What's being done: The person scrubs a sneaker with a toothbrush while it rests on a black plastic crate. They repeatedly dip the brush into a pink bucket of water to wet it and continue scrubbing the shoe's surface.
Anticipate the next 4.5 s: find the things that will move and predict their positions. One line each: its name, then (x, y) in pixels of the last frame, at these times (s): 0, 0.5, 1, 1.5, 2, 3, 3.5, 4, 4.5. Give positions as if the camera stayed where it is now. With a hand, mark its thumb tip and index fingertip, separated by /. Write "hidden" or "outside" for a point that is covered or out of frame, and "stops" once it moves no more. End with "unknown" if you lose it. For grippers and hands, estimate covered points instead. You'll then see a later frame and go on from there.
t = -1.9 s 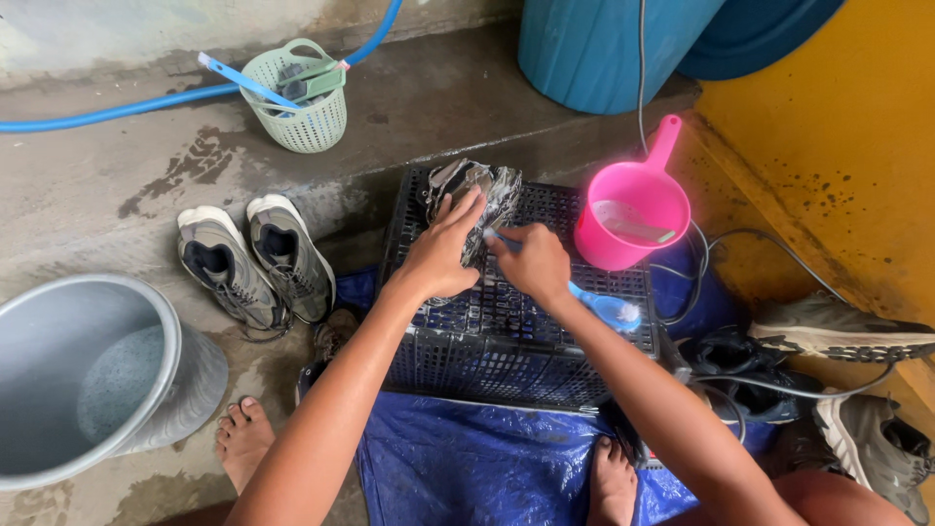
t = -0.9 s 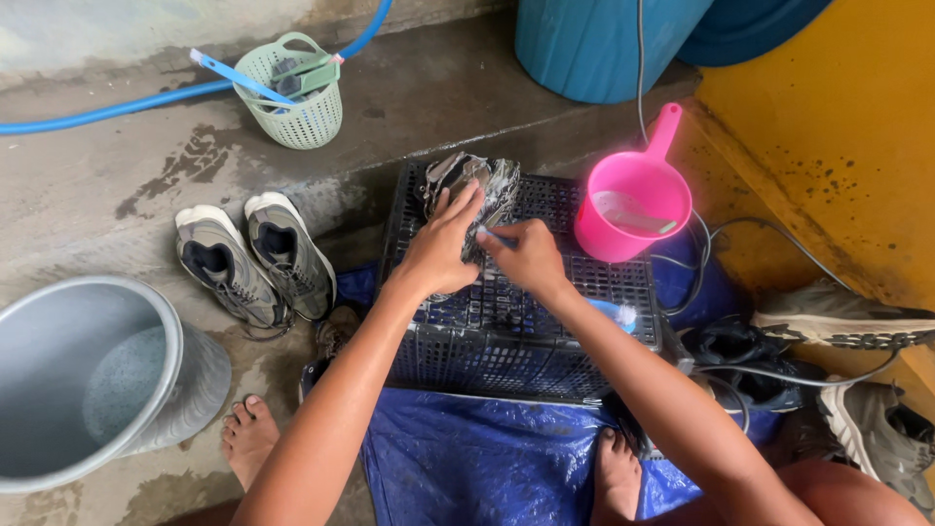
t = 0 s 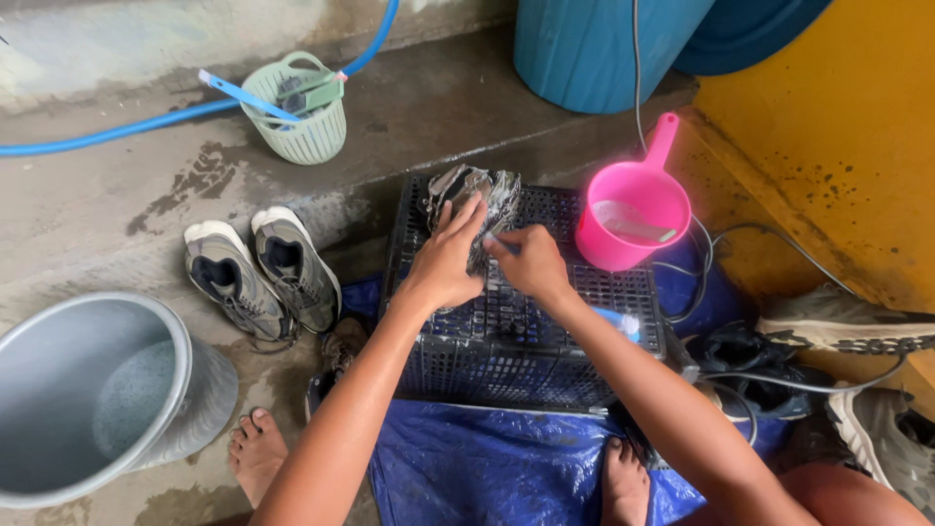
blue double-ended scrub brush: (598, 313) (582, 300) (582, 289) (702, 188) (692, 220) (577, 284) (582, 287) (579, 304) (580, 298)
left hand: (474, 283)/(485, 204) (472, 284)/(484, 207) (473, 284)/(484, 208) (478, 278)/(482, 228) (476, 298)/(492, 214) stops
right hand: (489, 242)/(492, 237) (493, 237)/(500, 232) (489, 259)/(491, 246) (625, 220)/(620, 210) (581, 194)/(579, 184) (494, 261)/(483, 257) (495, 261)/(488, 263) (499, 270)/(489, 259) (491, 267)/(485, 250)

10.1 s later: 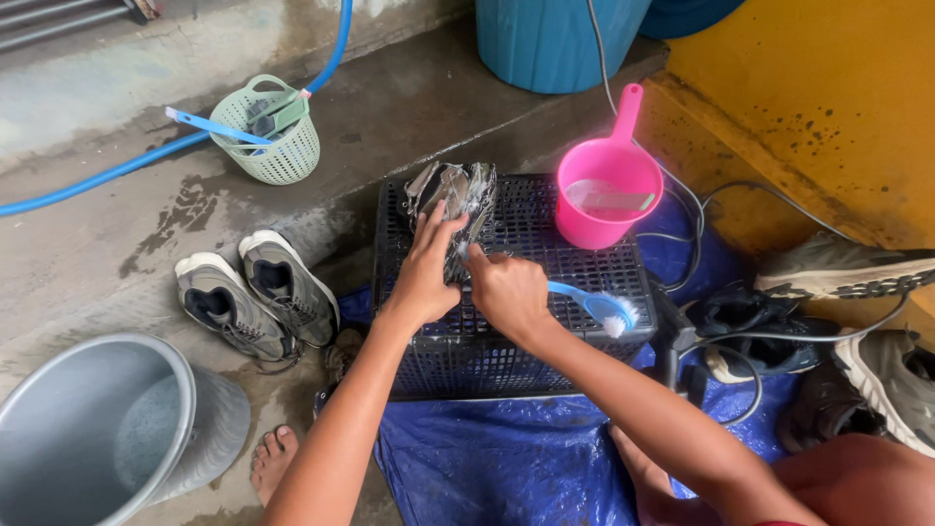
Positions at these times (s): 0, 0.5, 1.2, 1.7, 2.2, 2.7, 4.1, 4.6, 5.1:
right hand: (471, 265)/(471, 250) (476, 267)/(471, 252) (469, 262)/(471, 253) (471, 264)/(473, 251) (462, 274)/(464, 265) (458, 282)/(462, 268) (464, 270)/(462, 253) (458, 272)/(463, 262) (456, 283)/(460, 268)

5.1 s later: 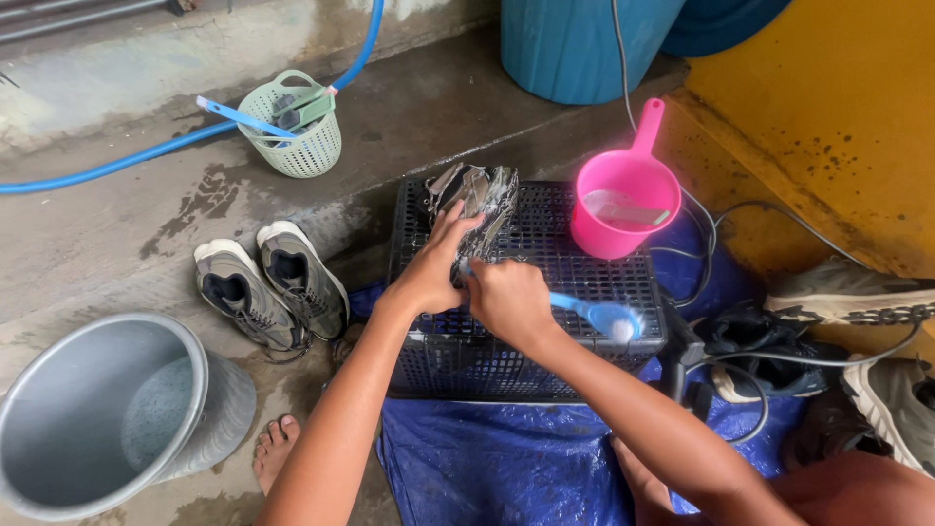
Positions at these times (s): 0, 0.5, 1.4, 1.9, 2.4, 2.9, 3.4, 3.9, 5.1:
blue double-ended scrub brush: (560, 301) (569, 290) (569, 297) (565, 292) (570, 284) (573, 284) (572, 287) (570, 300) (696, 209)
right hand: (471, 282)/(475, 268) (479, 275)/(480, 259) (477, 274)/(479, 259) (478, 280)/(479, 269) (482, 275)/(481, 269) (486, 263)/(487, 242) (487, 265)/(489, 248) (477, 261)/(483, 253) (587, 181)/(592, 181)

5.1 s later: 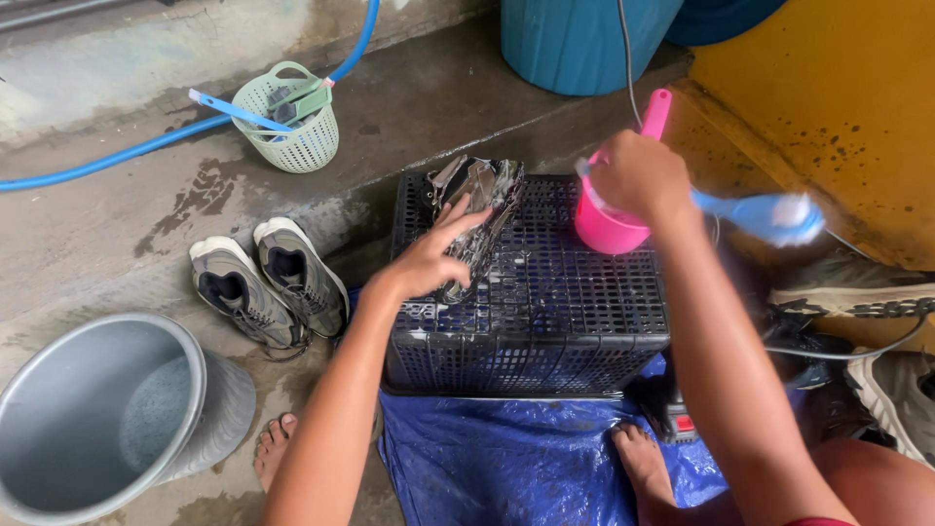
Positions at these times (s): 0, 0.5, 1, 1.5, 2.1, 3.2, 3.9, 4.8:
blue double-ended scrub brush: (703, 202) (684, 191) (576, 280) (585, 279) (581, 278) (587, 269) (589, 261) (588, 249)
left hand: (470, 283)/(490, 211) (450, 219)/(490, 211) (460, 211)/(498, 197) (469, 217)/(499, 200) (471, 215)/(498, 198) (473, 218)/(497, 198) stops
right hand: (591, 173)/(595, 173) (601, 181)/(610, 174) (483, 277)/(489, 274) (489, 272)/(494, 269) (485, 276)/(489, 271) (491, 269)/(502, 264) (491, 258)/(498, 257) (492, 257)/(502, 256)

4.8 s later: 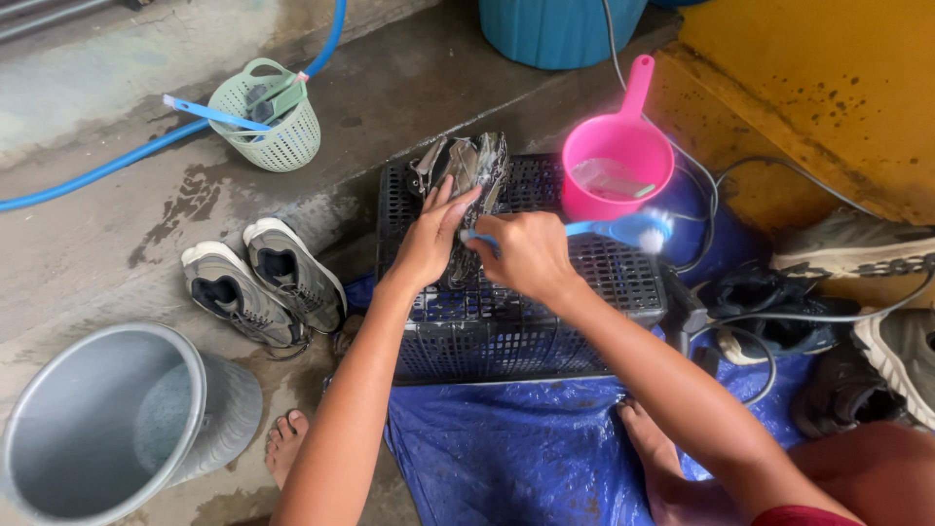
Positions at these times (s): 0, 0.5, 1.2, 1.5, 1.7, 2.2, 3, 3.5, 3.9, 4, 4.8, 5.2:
blue double-ended scrub brush: (574, 229) (578, 246) (574, 269) (576, 270) (577, 268) (572, 279) (572, 275) (674, 200) (657, 182) (673, 189) (564, 271) (571, 276)
right hand: (478, 243)/(487, 241) (483, 251)/(493, 243) (474, 269)/(488, 266) (481, 255)/(496, 252) (480, 260)/(495, 257) (470, 269)/(483, 265) (468, 272)/(481, 268) (587, 171)/(583, 183) (581, 186)/(579, 176) (571, 161)/(572, 149) (473, 293)/(475, 280) (477, 270)/(481, 269)

